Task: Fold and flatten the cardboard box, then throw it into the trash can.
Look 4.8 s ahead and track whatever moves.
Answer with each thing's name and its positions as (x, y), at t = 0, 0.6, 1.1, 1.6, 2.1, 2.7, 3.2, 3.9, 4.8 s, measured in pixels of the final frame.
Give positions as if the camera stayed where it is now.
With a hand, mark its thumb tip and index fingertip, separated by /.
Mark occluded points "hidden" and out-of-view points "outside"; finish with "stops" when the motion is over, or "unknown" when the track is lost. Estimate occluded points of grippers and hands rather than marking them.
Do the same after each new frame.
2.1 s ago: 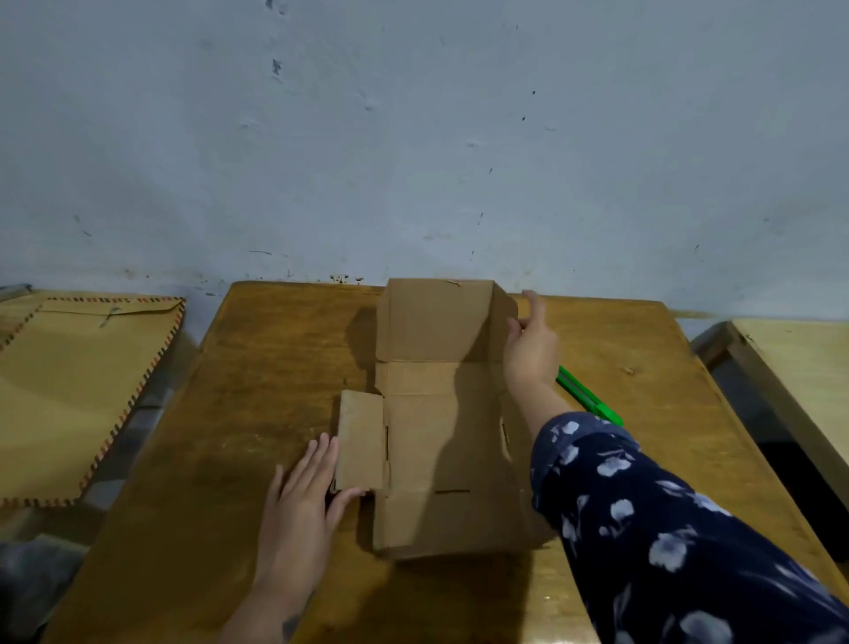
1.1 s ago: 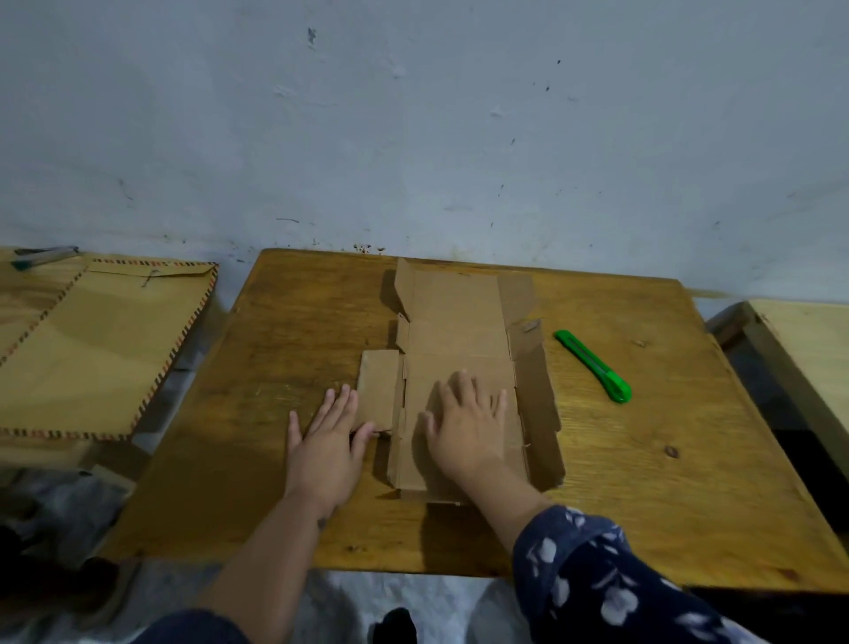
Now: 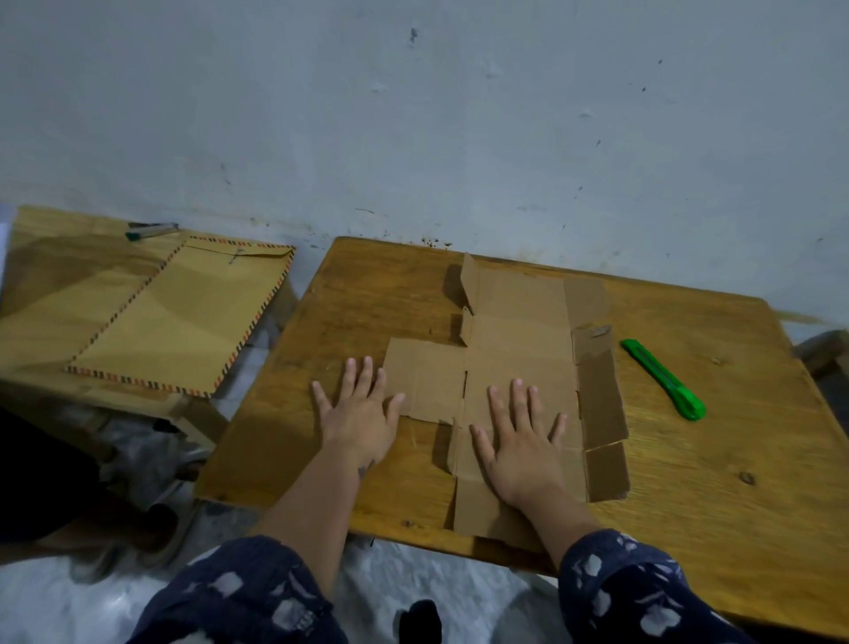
brown cardboard box: (517, 385) (521, 379) (506, 379) (514, 380) (523, 376) (529, 382) (526, 424) (518, 404) (520, 386)
left hand: (398, 390)/(380, 365) (500, 364)/(469, 322) (486, 379)/(451, 343) (494, 377)/(451, 331) (483, 343)/(433, 313) (505, 284)/(511, 259) (493, 332)/(497, 343) (480, 386)/(488, 353) (499, 412)/(488, 358)
right hand: (478, 421)/(494, 381) (583, 320)/(582, 302) (604, 302)/(612, 292) (629, 299)/(633, 277) (622, 327)/(640, 307) (634, 318)/(645, 291) (590, 375)/(582, 370) (578, 457)/(556, 424) (593, 420)/(623, 388)

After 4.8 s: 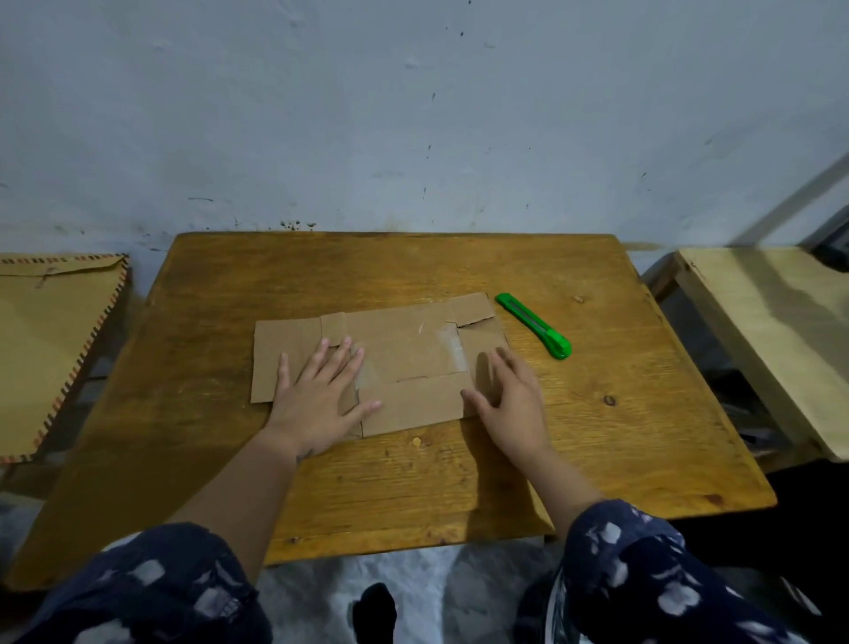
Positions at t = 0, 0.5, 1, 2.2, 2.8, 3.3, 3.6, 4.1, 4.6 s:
brown cardboard box: (398, 365) (392, 365) (377, 367) (371, 370) (370, 368) (391, 357) (398, 355) (413, 362) (403, 357)
left hand: (377, 397)/(362, 343) (376, 398)/(361, 343) (374, 395)/(359, 345) (295, 364)/(283, 337) (299, 351)/(293, 324) (401, 347)/(372, 312) (382, 317)/(367, 301) (402, 335)/(384, 303) (399, 340)/(387, 307)
right hand: (472, 383)/(497, 345) (474, 350)/(466, 334) (411, 396)/(427, 352) (417, 357)/(413, 359) (397, 359)/(420, 319) (414, 352)/(421, 319) (425, 352)/(429, 318) (439, 336)/(444, 310) (419, 338)/(422, 309)

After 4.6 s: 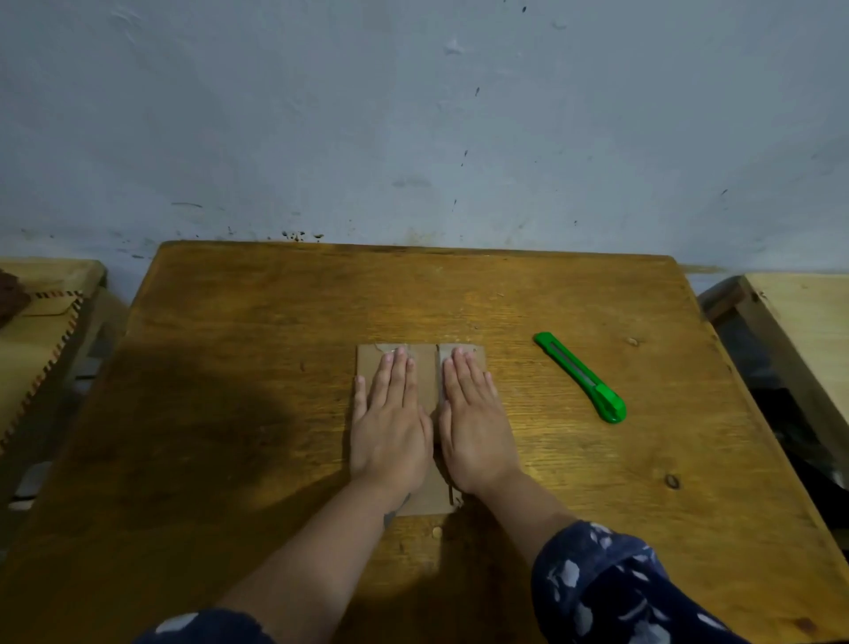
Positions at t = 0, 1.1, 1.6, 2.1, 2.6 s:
brown cardboard box: (424, 418) (460, 459) outside outside outside
left hand: (421, 399)/(407, 349) (428, 415)/(422, 372) outside outside outside
right hand: (447, 401)/(449, 353) (502, 434)/(522, 387) outside outside outside

